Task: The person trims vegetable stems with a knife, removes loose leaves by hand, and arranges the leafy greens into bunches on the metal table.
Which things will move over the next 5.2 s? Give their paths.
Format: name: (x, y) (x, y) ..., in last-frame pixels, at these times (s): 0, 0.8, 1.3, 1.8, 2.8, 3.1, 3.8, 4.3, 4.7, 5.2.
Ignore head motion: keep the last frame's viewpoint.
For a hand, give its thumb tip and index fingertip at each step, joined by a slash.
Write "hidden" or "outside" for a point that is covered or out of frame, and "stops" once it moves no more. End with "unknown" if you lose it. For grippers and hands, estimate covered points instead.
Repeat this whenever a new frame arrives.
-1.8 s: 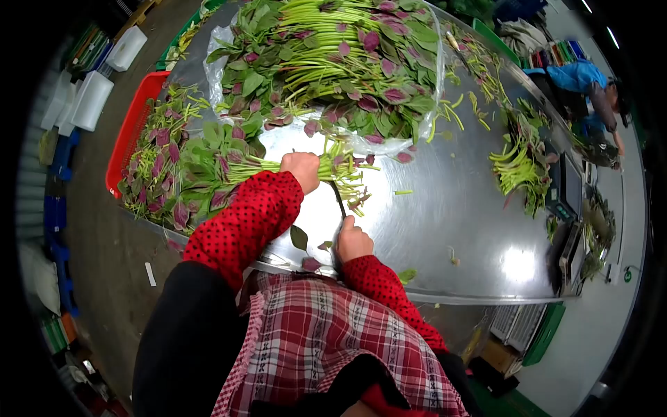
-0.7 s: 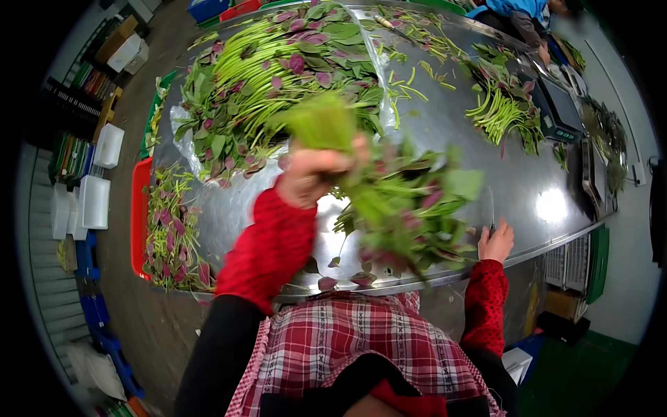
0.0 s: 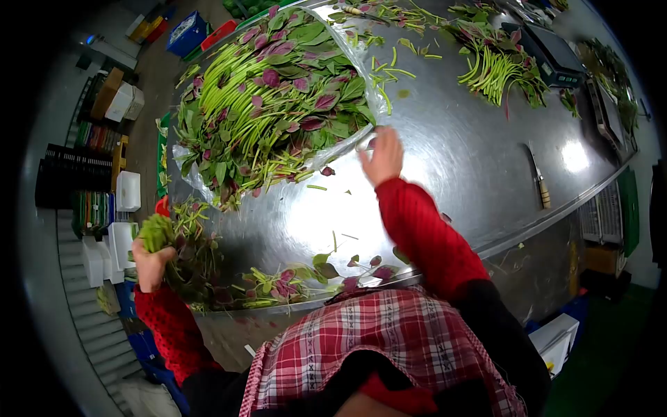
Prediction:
trimmed bunch of green and purple amaranth: (182, 255) (241, 276) (250, 261) (362, 232) (348, 237) (340, 240) (353, 236) (294, 269) (314, 281) (318, 300)
left hand: (168, 249)/(166, 228) (210, 257)/(210, 243) (219, 265)/(225, 218) (337, 184)/(335, 177) (355, 253)/(359, 245) (343, 254)/(348, 244) (343, 245)/(349, 237) (292, 300)/(301, 281) (316, 316)/(326, 300) (322, 334)/(335, 313)
right hand: (348, 164)/(359, 146) (324, 281)/(316, 273) (367, 243)/(370, 225) (361, 228)/(365, 229) (355, 237)/(352, 242) (350, 241)/(344, 245) (357, 247)/(353, 243) (297, 301)/(295, 289) (407, 199)/(395, 202) (327, 277)/(333, 262)

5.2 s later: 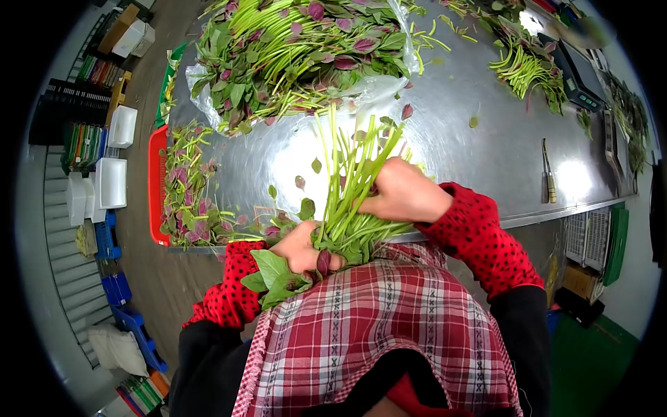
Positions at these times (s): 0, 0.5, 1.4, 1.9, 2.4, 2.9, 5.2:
trimmed bunch of green and purple amaranth: (339, 224) (344, 221) (319, 222) (335, 234) (324, 227) (320, 225) (324, 253)
left hand: (340, 264)/(354, 244) (334, 269)/(349, 242) (316, 258)/(329, 224) (322, 280)/(338, 252) (321, 271)/(333, 245) (319, 263)/(331, 232) (303, 267)/(305, 262)
right hand: (356, 198)/(362, 185) (450, 94)/(451, 103) (429, 158)/(426, 156) (391, 166)/(383, 164) (447, 123)/(443, 126) (443, 146)/(428, 138) (338, 267)/(325, 235)

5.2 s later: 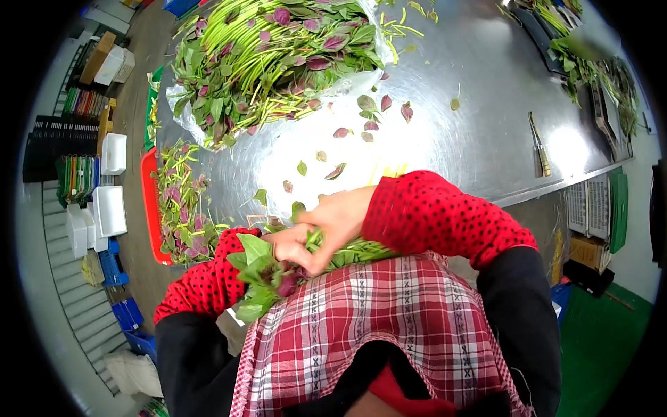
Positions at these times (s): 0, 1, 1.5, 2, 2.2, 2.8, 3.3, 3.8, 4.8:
trimmed bunch of green and purple amaranth: (313, 255) (318, 143) (324, 161) (322, 162) (316, 164) (287, 88) (249, 42) (248, 32) (311, 139)
left hand: (294, 272)/(297, 266) (327, 199)/(343, 197) (336, 204)/(350, 203) (335, 203)/(347, 199) (334, 208)/(342, 200) (247, 187)/(246, 186) (182, 131)/(186, 132) (166, 121)/(170, 121) (323, 183)/(326, 180)
right hand: (326, 268)/(312, 238) (332, 222)/(328, 196) (338, 219)/(340, 206) (342, 215)/(346, 199) (346, 215)/(343, 198) (392, 137)/(393, 119) (375, 82)/(377, 69) (367, 60)/(358, 49) (339, 189)/(332, 181)

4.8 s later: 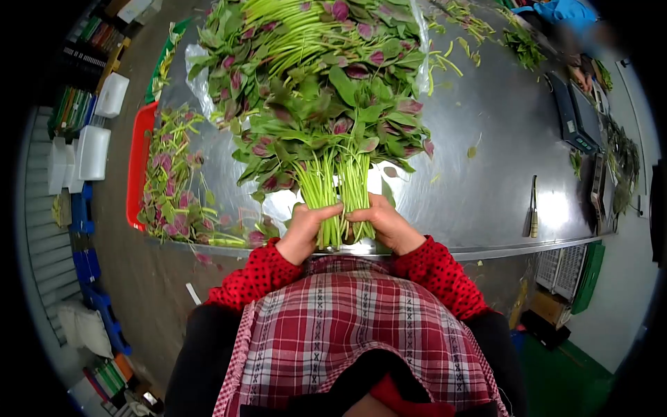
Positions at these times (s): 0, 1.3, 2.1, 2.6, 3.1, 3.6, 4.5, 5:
trimmed bunch of green and purple amaranth: (333, 151) (331, 161) (329, 164) (329, 157) (311, 140) (271, 165) (280, 184) (421, 110)
left hand: (333, 201)/(336, 197) (326, 198)/(319, 189) (326, 258)/(323, 256) (320, 200)/(316, 197) (322, 179)/(321, 176) (293, 181)/(282, 177) (241, 158)/(245, 151) (225, 144)/(196, 120)
right hand: (348, 211)/(342, 200) (336, 231)/(331, 215) (337, 230)/(333, 214) (336, 232)/(335, 211) (347, 224)/(355, 203) (352, 201)/(350, 197) (351, 200)/(348, 190) (461, 200)/(450, 182)

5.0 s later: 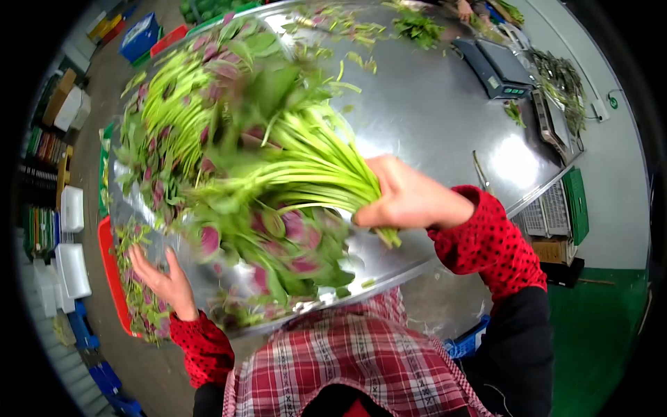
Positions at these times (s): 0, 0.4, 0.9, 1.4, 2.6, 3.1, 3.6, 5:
trimmed bunch of green and purple amaranth: (287, 177) (408, 32) (452, 70) (444, 60) stops
bunch of long-stemmed amaranth: hidden hidden hidden hidden (206, 69) (183, 83) (196, 74) (220, 158)
left hand: (170, 252)/(141, 241) (302, 205)/(291, 186) (417, 212)/(423, 190) (384, 255)/(385, 241) (198, 107)/(167, 93) (183, 119)/(141, 127) (182, 123)/(140, 136) (189, 144)/(200, 130)
right hand: (360, 236)/(349, 221) (465, 84)/(457, 73) (447, 92)/(451, 99) (339, 179)/(354, 158) (301, 192)/(304, 179) (181, 109)/(175, 69) (194, 98)/(189, 69) (219, 171)/(203, 130)

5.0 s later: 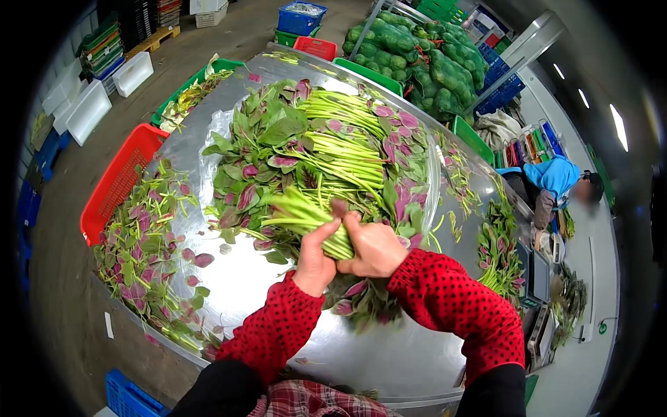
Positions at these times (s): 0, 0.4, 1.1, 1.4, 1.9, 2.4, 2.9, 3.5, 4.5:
bunch of long-stemmed amaranth: (344, 250) (337, 276) (338, 272) (339, 273) (344, 278) (351, 281) (359, 288) (246, 371) (275, 320)
handful of long-stemmed amaranth: (367, 117) (374, 117) (369, 119) (374, 119) (383, 128) (390, 140) (426, 203) (307, 253) (279, 289)
left hand: (335, 220)/(345, 209) (315, 246)/(321, 242) (325, 242)/(330, 240) (326, 243)/(332, 243) (337, 253)/(343, 252) (344, 256)/(352, 260) (355, 260)/(362, 245) (343, 373)/(351, 336) (300, 372)/(329, 369)
right hand: (342, 267)/(352, 216) (375, 137)/(376, 122) (363, 137)/(370, 111) (369, 146)/(374, 121) (370, 151)/(380, 126) (383, 153)/(390, 134) (419, 229)/(415, 197) (339, 353)/(344, 324) (389, 338)/(401, 327)

